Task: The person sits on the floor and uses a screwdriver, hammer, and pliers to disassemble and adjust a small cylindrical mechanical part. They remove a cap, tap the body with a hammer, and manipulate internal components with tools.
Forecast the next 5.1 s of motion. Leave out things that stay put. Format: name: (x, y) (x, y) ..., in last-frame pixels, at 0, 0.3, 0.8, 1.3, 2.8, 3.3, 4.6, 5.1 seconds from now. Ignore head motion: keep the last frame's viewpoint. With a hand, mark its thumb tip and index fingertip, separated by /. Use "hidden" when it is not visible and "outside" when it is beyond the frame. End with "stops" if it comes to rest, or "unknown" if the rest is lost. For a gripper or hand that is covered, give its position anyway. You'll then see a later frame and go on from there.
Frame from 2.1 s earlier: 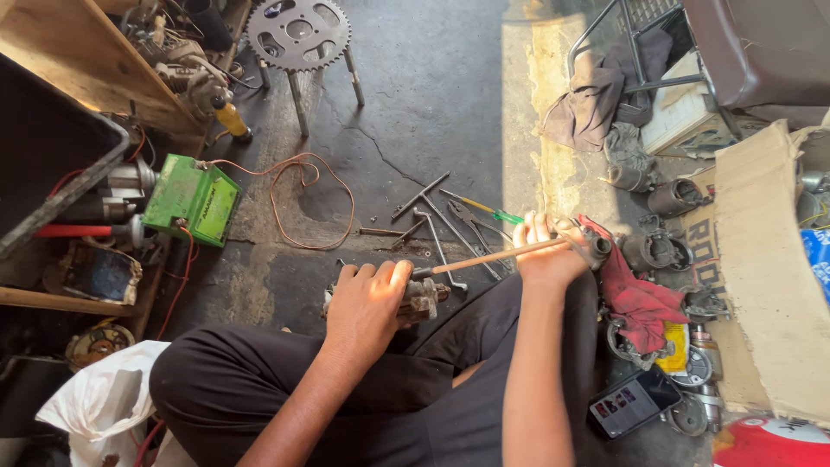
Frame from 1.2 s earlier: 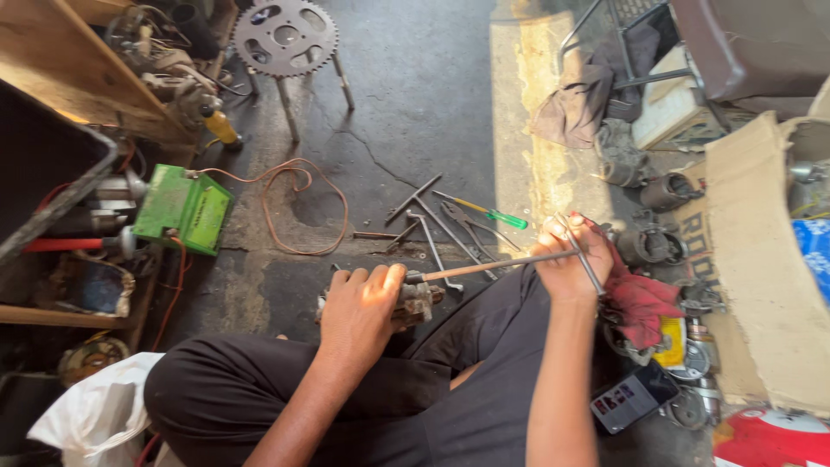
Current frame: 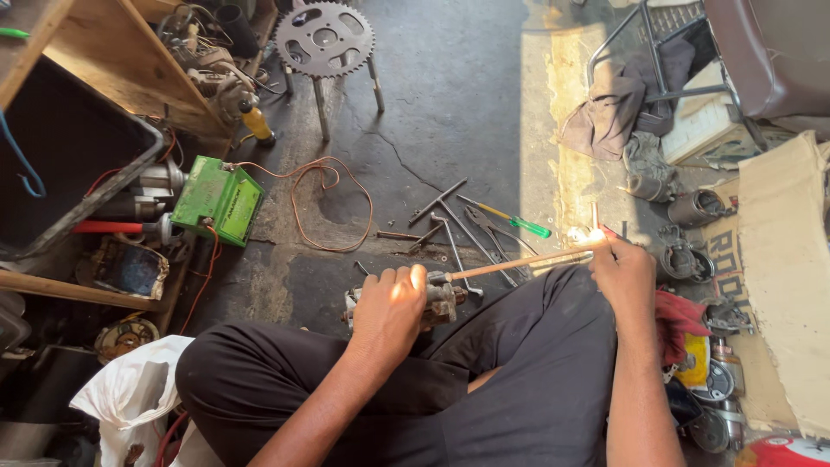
long T-handle socket wrench: (529, 261) (527, 271) (532, 282) (523, 288) (519, 278) (523, 284) (502, 282) (551, 241)
left hand: (410, 298)/(414, 287) (411, 296)/(415, 286) (416, 328)/(411, 285) (415, 319)/(410, 282) (413, 320)/(411, 274) (415, 326)/(415, 277) (411, 322)/(408, 291) (410, 316)/(413, 297)
right hand: (599, 240)/(593, 258) (592, 250)/(587, 271) (618, 301)/(609, 268) (586, 276)/(576, 281) (611, 254)/(580, 274) (615, 252)/(585, 285) (595, 249)/(577, 272) (621, 231)/(615, 236)

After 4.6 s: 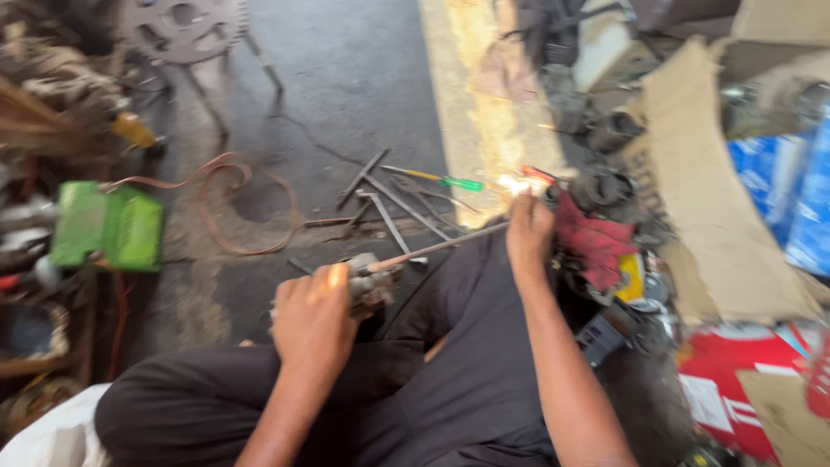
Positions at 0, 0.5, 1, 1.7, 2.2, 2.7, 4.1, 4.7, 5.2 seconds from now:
grey metal starter motor: (357, 291) (359, 289) (355, 290) (336, 297) (422, 270) (397, 287) (370, 281) stops
long T-handle socket wrench: (447, 244) (484, 192) (439, 188) (383, 199) stops
left hand: (356, 308)/(345, 278) (354, 302)/(351, 283) (366, 312)/(348, 259) (173, 270)/(202, 250) (294, 260)/(327, 245) (359, 237)/(379, 246) (385, 322)/(329, 252) stops
right hand: (526, 192)/(514, 218) (549, 169)/(544, 174) (472, 203)/(486, 181) (348, 307)/(342, 277) (441, 290)/(440, 246) (406, 338)/(411, 307) (386, 305)/(384, 301) (391, 302)/(393, 296) (374, 303)/(381, 298)

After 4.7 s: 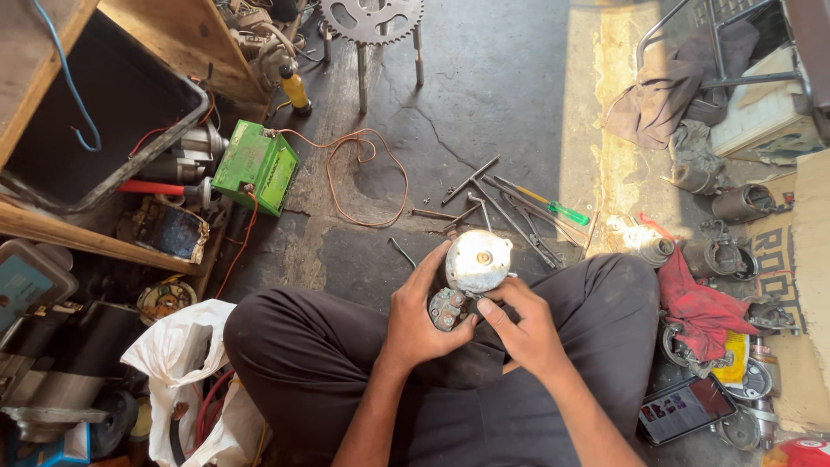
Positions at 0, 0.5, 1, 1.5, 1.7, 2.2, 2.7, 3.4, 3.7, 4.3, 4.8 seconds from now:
metal pliers: (521, 211) (521, 211) (521, 211) (521, 211) (521, 211) (521, 211) (524, 217) (551, 334) (511, 326) stops
left hand: (474, 315)/(446, 239) (475, 319)/(443, 242) (463, 313)/(454, 234) (476, 312)/(465, 289) (477, 307)/(465, 295) (481, 334)/(472, 324) (462, 318)/(483, 307) (480, 311)/(483, 304) (480, 310)/(480, 292) stops
right hand: (483, 306)/(485, 301) (472, 302)/(482, 298) (496, 297)/(489, 301) (539, 256)/(546, 253) (522, 245)/(528, 241) (518, 228)/(527, 212) (526, 239)/(538, 228) (606, 402)/(581, 350) (572, 388)/(540, 341) (566, 386)/(537, 338) (559, 386)/(536, 349)

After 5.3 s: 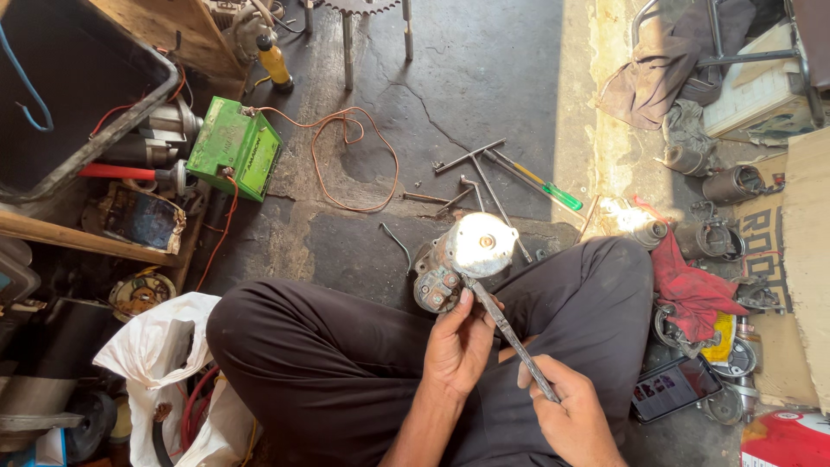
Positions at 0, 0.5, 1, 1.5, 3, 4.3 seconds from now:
grey metal starter motor: (464, 258) (446, 234) (457, 257) (456, 257) (469, 250) (483, 254)
metal pliers: (508, 332) (556, 350) (551, 305) (561, 286) (644, 277) (638, 290)
left hand: (466, 293)/(471, 286) (424, 270)/(436, 262) (436, 278)/(449, 291) (447, 305)/(452, 314) (482, 292)/(454, 217) (494, 296)/(466, 217)
right hand: (540, 401)/(523, 387) (581, 432)/(569, 411) (576, 390)/(572, 364) (565, 343)/(542, 339) (588, 323)/(617, 271) (595, 310)/(607, 290)

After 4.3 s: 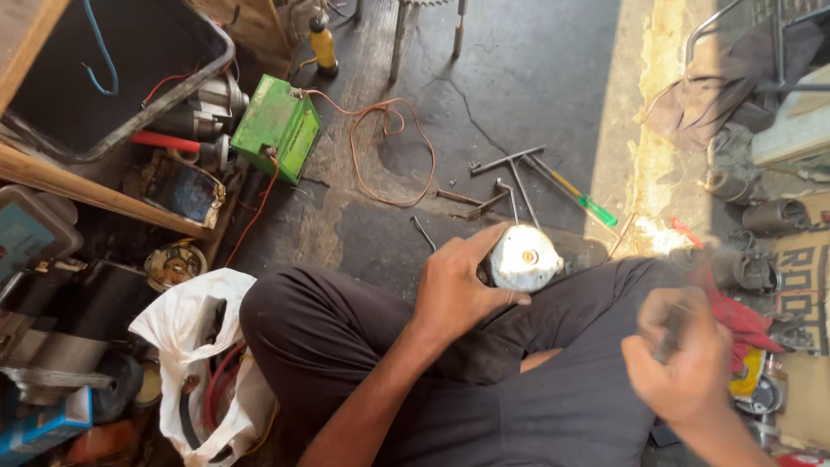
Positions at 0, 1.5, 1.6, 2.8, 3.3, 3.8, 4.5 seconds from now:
grey metal starter motor: (519, 262) (489, 268) (484, 270) (507, 256) stops
dark T-handle socket wrench: (523, 192) (523, 192) (523, 190) (647, 283) outside (599, 294) (601, 295)
metal pliers: (681, 318) (558, 218) (546, 214) stops
left hand: (525, 305)/(505, 223) (498, 272)/(485, 235) (495, 271)/(482, 237) (521, 294)/(491, 220) (513, 297)/(482, 226) stops
right hand: (624, 331)/(640, 312) (521, 242)/(523, 236) (521, 239)/(521, 237) (709, 363)/(695, 345) (751, 371)/(726, 364) (676, 370)/(674, 364) (679, 370)/(677, 356)

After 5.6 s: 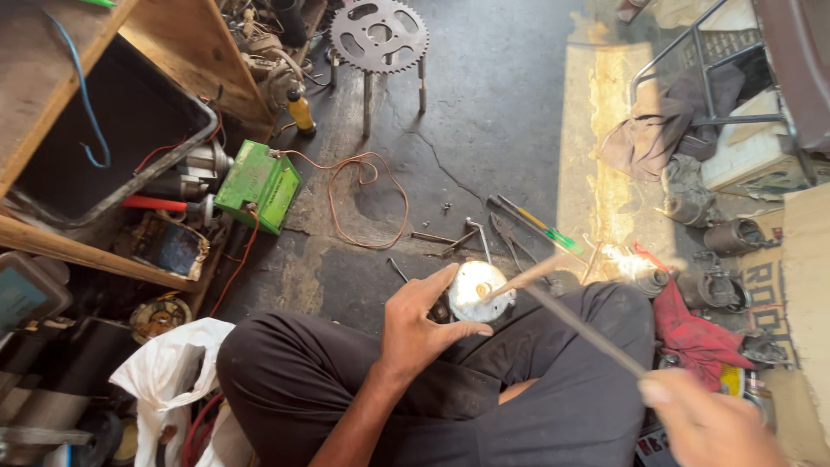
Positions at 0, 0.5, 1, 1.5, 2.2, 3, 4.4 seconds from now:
dark T-handle socket wrench: (563, 314) (776, 349) (570, 315) (738, 332) (565, 323) (571, 293) (503, 297)
right hand: (655, 396)/(660, 386) (653, 401)/(659, 385) (660, 395)/(663, 381) (653, 396)/(653, 384) (652, 395)/(647, 391) (574, 338)/(563, 360) (506, 342)/(506, 366)

